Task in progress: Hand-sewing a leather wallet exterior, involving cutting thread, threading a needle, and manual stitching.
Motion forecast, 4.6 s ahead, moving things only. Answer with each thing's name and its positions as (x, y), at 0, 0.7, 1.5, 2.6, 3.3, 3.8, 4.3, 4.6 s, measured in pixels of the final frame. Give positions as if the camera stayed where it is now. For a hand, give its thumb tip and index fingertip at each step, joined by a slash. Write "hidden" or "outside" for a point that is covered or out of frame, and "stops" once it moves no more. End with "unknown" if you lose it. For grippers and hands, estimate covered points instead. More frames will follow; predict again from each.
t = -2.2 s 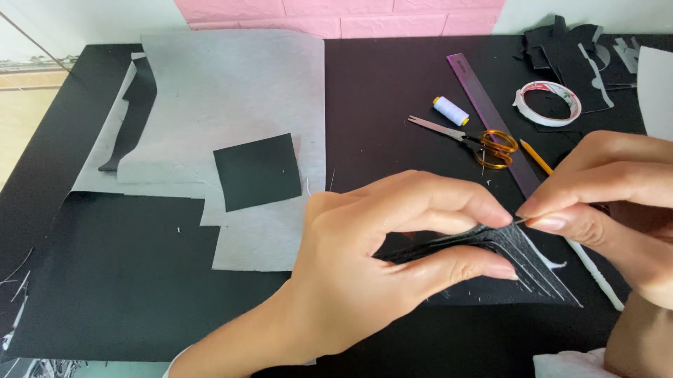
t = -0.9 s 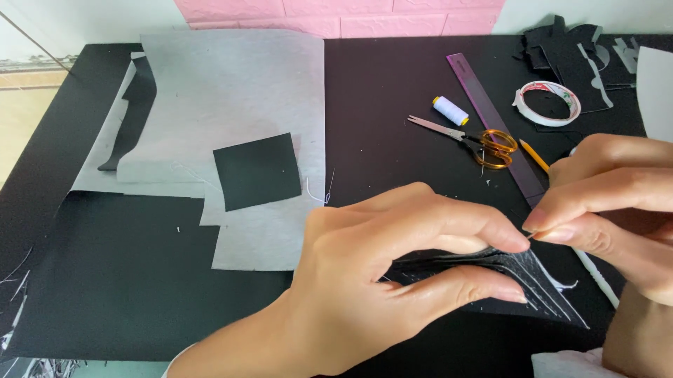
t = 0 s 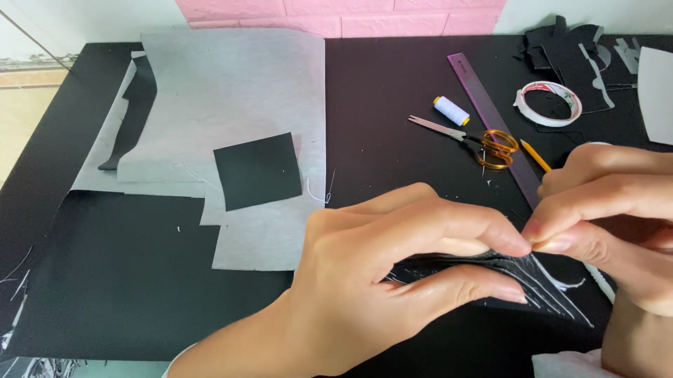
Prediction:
black leather wallet with stitched stars: (484, 281) (487, 276) (489, 282) (483, 313) (476, 308) (472, 312) stops
left hand: (519, 284)/(516, 243) (524, 283)/(512, 248) (522, 287)/(515, 248) (511, 302)/(501, 250) (494, 260)/(508, 241) (497, 261)/(507, 247) (501, 262)/(508, 246) (500, 265)/(508, 252)
right hand: (545, 234)/(529, 230) (546, 238)/(524, 236) (541, 238)/(525, 235) (549, 247)/(533, 244) (557, 230)/(533, 230) (557, 234)/(537, 238) (571, 241)/(541, 241) (569, 239)/(539, 240)

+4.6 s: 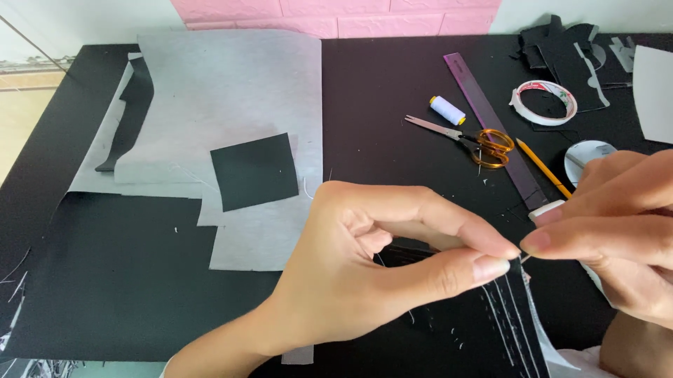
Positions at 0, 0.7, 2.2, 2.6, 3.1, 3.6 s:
black leather wallet with stitched stars: (463, 315) (461, 321) (437, 224) (440, 222) (425, 219) (353, 129)
sewing needle with black thread: (525, 257) (525, 268) (458, 177) (454, 177) (454, 200) hidden
left hand: (492, 267)/(500, 254) (492, 270)/(502, 262) (453, 168)/(404, 169) (445, 170)/(408, 170) (437, 159)/(390, 156) (346, 85)/(310, 114)
right hand: (563, 240)/(533, 241) (549, 247)/(530, 253) (463, 195)/(470, 172) (461, 148)/(469, 160) (455, 178)/(437, 178) (603, 143)/(580, 149)

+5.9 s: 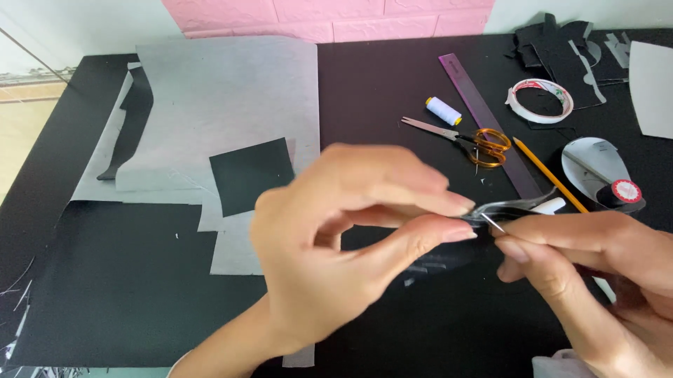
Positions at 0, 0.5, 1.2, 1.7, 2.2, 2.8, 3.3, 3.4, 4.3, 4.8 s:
black leather wallet with stitched stars: (442, 247) (443, 220) (444, 246) (446, 252) (456, 257) (459, 259) (465, 246) (470, 248) (471, 248) (470, 225)
sewing needle with black thread: (494, 224) hidden hidden hidden hidden hidden hidden hidden hidden (489, 246)
left hand: (471, 227)/(443, 196) (407, 257)/(460, 293) (419, 284)/(471, 342) (425, 274)/(482, 353) (441, 275)/(477, 345) (467, 284)/(481, 343) (430, 309)/outside (391, 314)/outside (504, 288)/outside (416, 255)/(375, 305)
right hand: (516, 244)/(501, 232) (503, 269)/(500, 252) (525, 275)/(517, 291) (540, 277)/(528, 307) (530, 274)/(540, 346) (534, 272)/(513, 325) (536, 266)/(501, 302) (530, 256)/(498, 298) (535, 271)/(500, 308) (500, 244)/(487, 251)

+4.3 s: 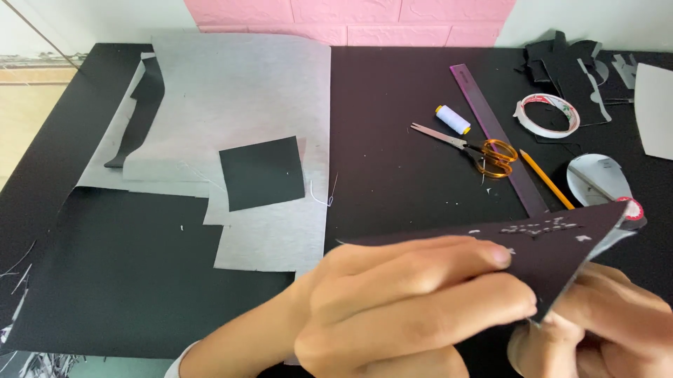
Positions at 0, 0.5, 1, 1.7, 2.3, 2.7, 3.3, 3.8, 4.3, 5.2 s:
black leather wallet with stitched stars: (510, 247) (503, 226) (481, 229) (471, 237) (477, 271) (473, 274) (445, 254) (498, 233) (467, 248) (480, 296)
sewing needle with black thread: hidden (508, 251) (494, 191) (489, 175) (593, 67) hidden hidden hidden (518, 211) (537, 243)
left hand: (544, 286)/outside (448, 254)/(402, 300) (463, 215)/(419, 259) (474, 199)/(411, 226) (484, 223)/(402, 219) (474, 214)/(387, 208) (478, 187)/(446, 179) (468, 184)/(470, 135) (480, 212)/(491, 192) (498, 252)/(506, 228)
right hand: (553, 278)/(514, 313) (521, 249)/(505, 255) (498, 226)/(489, 237) (499, 172)/(484, 178) (619, 95)/(622, 74) outside (537, 191)/(521, 206) (614, 182)/(597, 171) (550, 221)/(538, 206) (568, 260)/(557, 242)

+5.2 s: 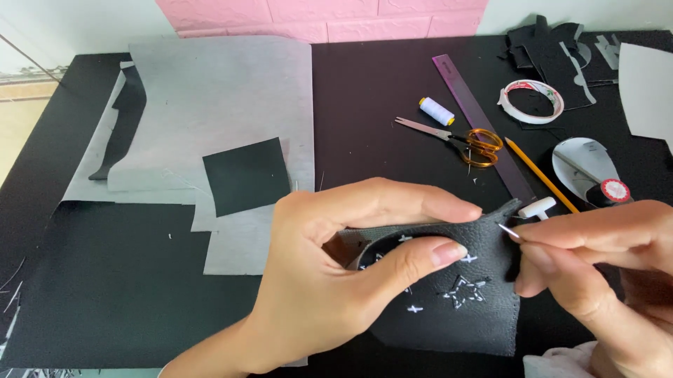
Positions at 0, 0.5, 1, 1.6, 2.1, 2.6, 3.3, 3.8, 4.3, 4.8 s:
black leather wallet with stitched stars: (442, 289) (441, 289) (446, 299) (451, 297) (446, 287) (442, 282) (448, 288) (459, 283) (459, 283) (459, 294)
sewing needle with black thread: (509, 231) (513, 241) (517, 244) (525, 263) (522, 257) (520, 251) (523, 233) (535, 210) (536, 204) (531, 221)
left hand: (457, 243)/(465, 219) (459, 247)/(469, 234) (464, 256)/(474, 235) (465, 259)/(479, 249) (467, 256)/(483, 251) (465, 252)/(483, 246) (445, 255)/(482, 225) (449, 264)/(484, 176) (443, 251)/(490, 205) (448, 265)/(488, 224)
right hand: (539, 246)/(529, 229) (546, 257)/(523, 236) (551, 257)/(531, 240) (561, 269)/(529, 256) (553, 273)/(531, 260) (544, 260)/(523, 256) (552, 242)/(529, 231) (564, 219)/(539, 209) (563, 205)/(546, 199) (558, 224)/(536, 213)

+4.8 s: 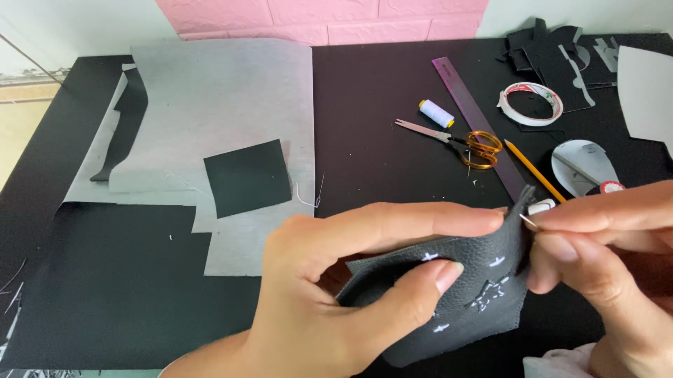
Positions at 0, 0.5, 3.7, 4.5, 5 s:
black leather wallet with stitched stars: (457, 294) (461, 307) (423, 271) (430, 276) (471, 236)
sewing needle with black thread: (529, 222) (530, 254) hidden (501, 247) hidden
left hand: (447, 265)/(486, 225) (451, 273)/(497, 243) (458, 230)/(461, 218) (469, 239)/(476, 236) (456, 285)/(498, 251)
right hand: (556, 225)/(534, 214) (565, 267)/(535, 253) unknown

